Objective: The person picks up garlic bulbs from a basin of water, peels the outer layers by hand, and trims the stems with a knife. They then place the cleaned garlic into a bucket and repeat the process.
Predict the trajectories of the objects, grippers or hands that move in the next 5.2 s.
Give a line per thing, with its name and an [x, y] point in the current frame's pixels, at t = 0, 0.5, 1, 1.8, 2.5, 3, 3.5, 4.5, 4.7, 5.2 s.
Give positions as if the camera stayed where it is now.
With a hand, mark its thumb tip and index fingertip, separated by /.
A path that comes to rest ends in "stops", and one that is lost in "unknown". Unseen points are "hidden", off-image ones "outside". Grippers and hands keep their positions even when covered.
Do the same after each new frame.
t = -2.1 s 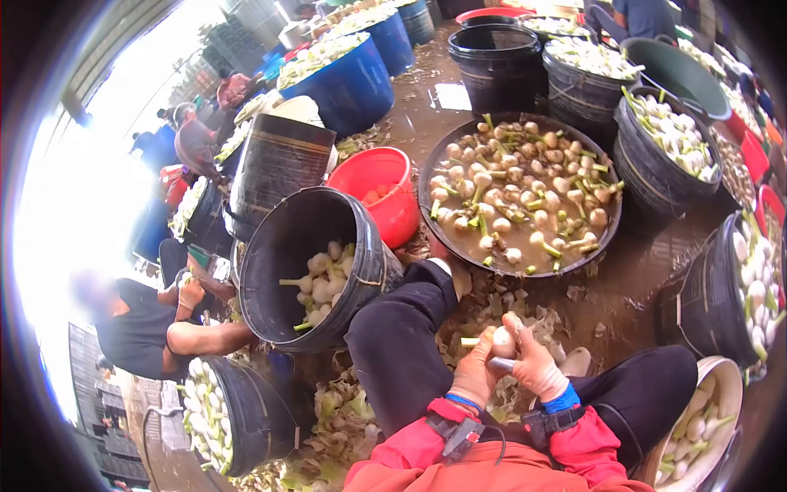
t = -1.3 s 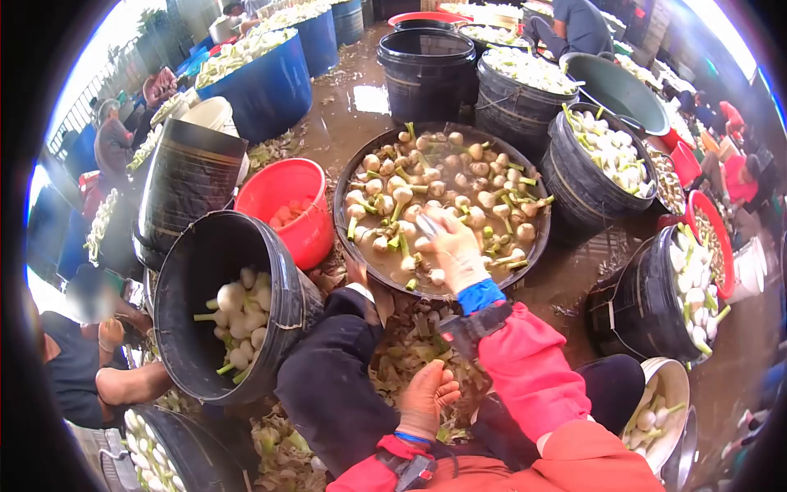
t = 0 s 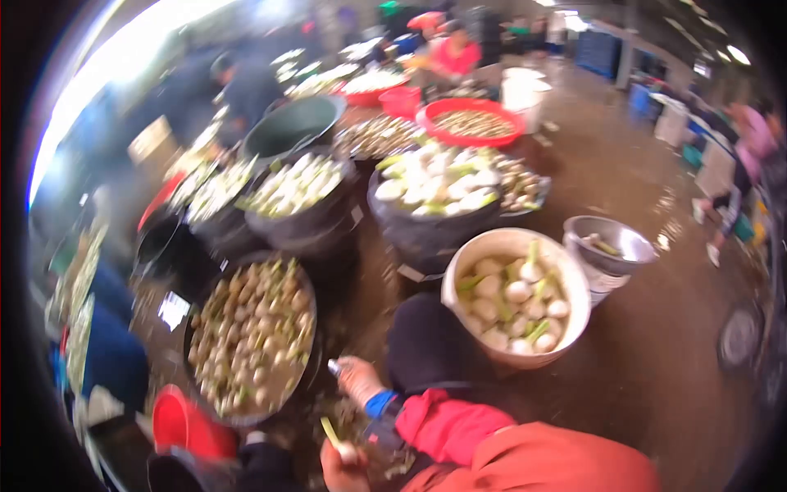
small knife: [333, 367] [326, 436] [329, 430] [322, 424] [325, 445] [331, 420] [323, 428] [285, 383] [284, 391] [282, 412]
garlic bulb with stem: [347, 453] [328, 445] [328, 451] [318, 441] [320, 454] [329, 450] [331, 450] outside hidden hidden
left hand: [325, 453]/[331, 439] [331, 444]/[312, 438] [296, 451]/[303, 438] [289, 463]/[297, 449] [299, 453]/[302, 454] [304, 452]/[305, 444] [312, 447]/[307, 442] [325, 447]/[334, 442] [329, 439]/[331, 430] [311, 436]/[305, 434]
right hand: [330, 365]/[330, 362] [319, 439]/[306, 426] [324, 434]/[309, 423] [314, 424]/[308, 420] [322, 447]/[308, 431] [338, 421]/[327, 409] [317, 429]/[308, 418] [283, 382]/[276, 370] [290, 378]/[284, 379] [276, 415]/[260, 395]

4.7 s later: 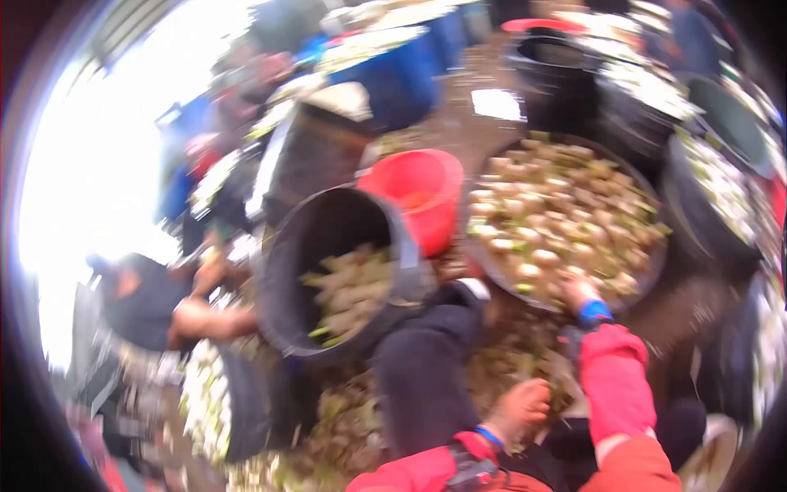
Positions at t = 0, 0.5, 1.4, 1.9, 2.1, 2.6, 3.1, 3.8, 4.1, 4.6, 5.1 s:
small knife: [570, 318] [551, 335] [551, 405] [555, 398] [553, 400] [558, 397] [554, 392] [558, 401] [543, 401] [547, 402] [571, 379]
garlic bulb with stem: hidden [543, 353] [530, 395] [531, 400] [524, 401] [533, 395] [536, 393] [531, 392] [528, 397] [522, 388] [540, 416]
left hand: [537, 392]/[542, 383] [538, 380]/[528, 361] [519, 398]/[524, 370] [532, 398]/[530, 373] [513, 378]/[545, 398] [535, 399]/[531, 383] [534, 404]/[537, 381] [523, 400]/[532, 381] [526, 396]/[532, 375] [512, 386]/[524, 385] [526, 413]/[545, 413]
right hand: [566, 297]/[558, 288] [546, 332]/[556, 298] [542, 403]/[547, 376] [550, 395]/[551, 378] [549, 397]/[549, 378] [554, 399]/[556, 379] [555, 390]/[562, 365] [555, 399]/[561, 372] [545, 405]/[549, 377] [547, 406]/[556, 375] [572, 381]/[578, 357]

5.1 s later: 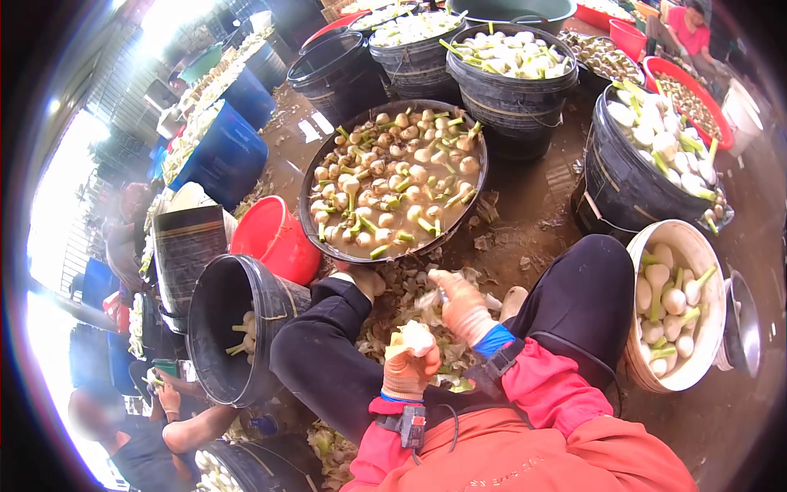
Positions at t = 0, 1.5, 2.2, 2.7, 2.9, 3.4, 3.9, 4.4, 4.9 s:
small knife: [440, 295] [267, 207] [363, 270] [424, 306] [410, 257] [406, 247] [416, 292] [426, 319] [430, 310]
garlic bulb with stem: [416, 338] [232, 205] hidden hidden hidden hidden hidden hidden hidden
left hand: [396, 342]/[421, 334] [409, 326]/[421, 335] [445, 320]/[448, 316] [440, 329]/[450, 332] [439, 324]/[447, 327] [440, 321]/[448, 321] [390, 328]/[397, 308] [431, 334]/[401, 315] [370, 327]/[401, 315]
right hand: [444, 296]/[431, 274] [265, 206]/[254, 182] [407, 234]/[403, 228] [418, 304]/[413, 292] [410, 254]/[400, 239] [413, 245]/[404, 247] [408, 289]/[405, 280] [417, 319]/[415, 294] [420, 313]/[411, 292]

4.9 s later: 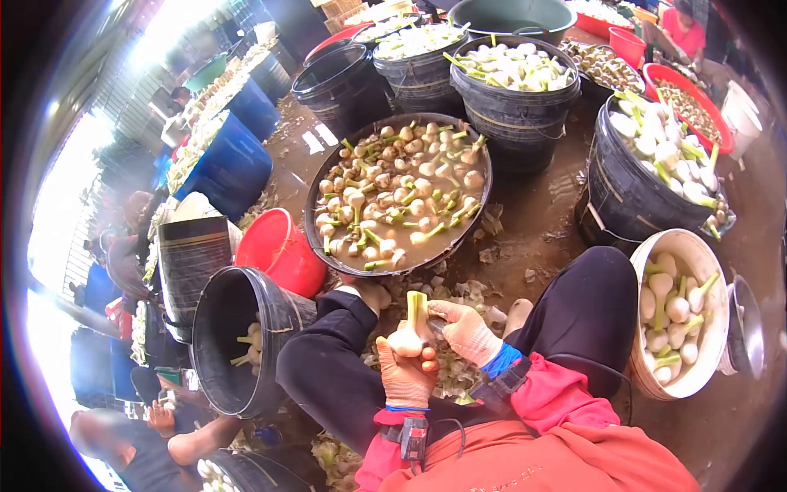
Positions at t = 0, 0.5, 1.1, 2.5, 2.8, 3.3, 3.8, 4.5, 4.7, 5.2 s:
small knife: [437, 323] [428, 352] [445, 328] [426, 354] [460, 303] [404, 267] [416, 289] [437, 326] stops
garlic bulb with stem: [407, 341] [400, 355] [418, 355] [416, 346] [345, 332] hidden hidden hidden hidden hidden
left hand: [377, 341]/[407, 329] [356, 343]/[379, 334] [391, 349]/[415, 334] [391, 339]/[409, 335] [308, 345]/[334, 318] [446, 341]/[456, 345] [451, 328]/[460, 327] [434, 351]/[399, 327] [437, 356]/[399, 335] [375, 342]/[409, 332]
right hand: [427, 326]/[418, 306] [423, 355]/[410, 337] [449, 318]/[450, 303] [418, 356]/[415, 352] [453, 311]/[449, 293] [406, 268]/[396, 259] [390, 266]/[396, 258] [430, 327]/[421, 306] [434, 333]/[425, 326] [428, 329]/[417, 310]

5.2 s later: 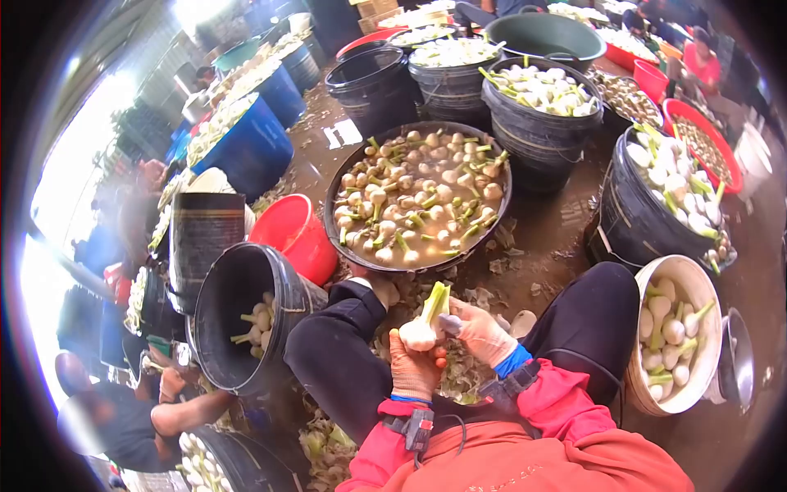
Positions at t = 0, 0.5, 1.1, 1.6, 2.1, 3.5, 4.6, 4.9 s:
small knife: [451, 323] [451, 321] [452, 323] hidden hidden [505, 276] [447, 312] [456, 296]
left hand: [389, 331]/[422, 325] [397, 329]/[402, 324] [400, 328]/[410, 325] [426, 333]/[418, 330] [436, 329]/[435, 342] [409, 328]/[423, 320] [421, 247]/[419, 250] [429, 262]/[415, 251]
right hand: [443, 322]/[434, 304] [443, 322]/[439, 304] [451, 319]/[454, 297] [438, 344]/[434, 321] [433, 350]/[435, 336] [501, 276]/[507, 258] [446, 312]/[441, 315] [458, 298]/[455, 283]

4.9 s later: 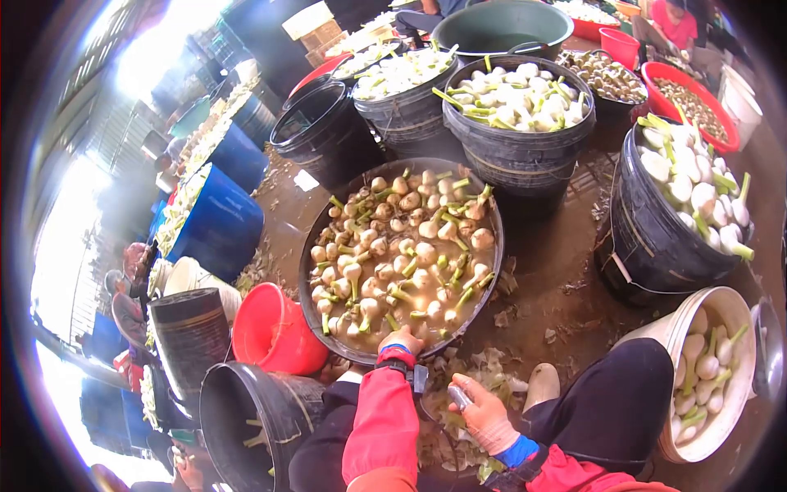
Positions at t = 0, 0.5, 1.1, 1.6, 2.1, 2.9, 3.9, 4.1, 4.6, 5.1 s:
small knife: [459, 397] [479, 390] [467, 420] [460, 421] [453, 431] [449, 436] [469, 406] [476, 399] [455, 437] [464, 422]
garlic bulb with stem: hidden [445, 385] [440, 429] [442, 433] [441, 441] [422, 445] [444, 453] [440, 455] [435, 450] [429, 431]
left hand: [424, 341]/[406, 328] [460, 392]/[429, 351] [432, 436]/[423, 413] [466, 435]/[414, 420] [445, 451]/[438, 421] [416, 440]/[418, 426] [397, 451]/[438, 432] [408, 456]/[425, 418] [412, 447]/[412, 427] [408, 438]/[413, 428]
right hand: [460, 401]/[454, 381] [482, 394]/[481, 364] [459, 419]/[450, 403] [454, 422]/[453, 409] [447, 434]/[442, 409] [444, 438]/[442, 429] [460, 413]/[456, 392] [475, 397]/[471, 377] [448, 438]/[438, 418] [457, 422]/[457, 396]

